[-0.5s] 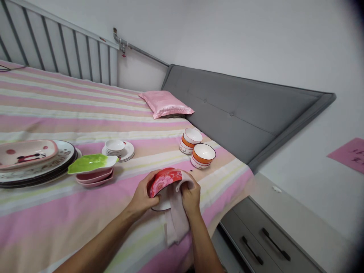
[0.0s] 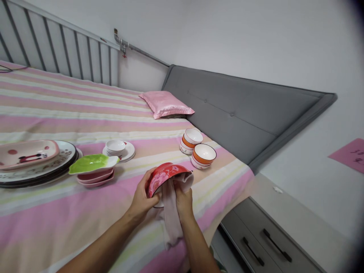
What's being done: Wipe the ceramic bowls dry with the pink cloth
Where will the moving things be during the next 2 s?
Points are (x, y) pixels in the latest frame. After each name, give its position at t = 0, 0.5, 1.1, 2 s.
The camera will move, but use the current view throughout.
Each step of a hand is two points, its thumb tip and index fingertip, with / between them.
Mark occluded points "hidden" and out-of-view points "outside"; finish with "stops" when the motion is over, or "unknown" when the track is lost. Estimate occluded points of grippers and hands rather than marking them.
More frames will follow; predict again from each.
red patterned ceramic bowl: (167, 182) (164, 186) (159, 187) (155, 189)
pale pink cloth: (171, 213) (175, 210) (176, 208) (173, 195)
left hand: (162, 193)/(160, 169) (166, 198)/(166, 177) (160, 203)/(164, 179) (166, 203)/(168, 179)
right hand: (176, 180)/(172, 181) (181, 190)/(176, 175) (183, 186)/(184, 170) (187, 172)/(187, 166)

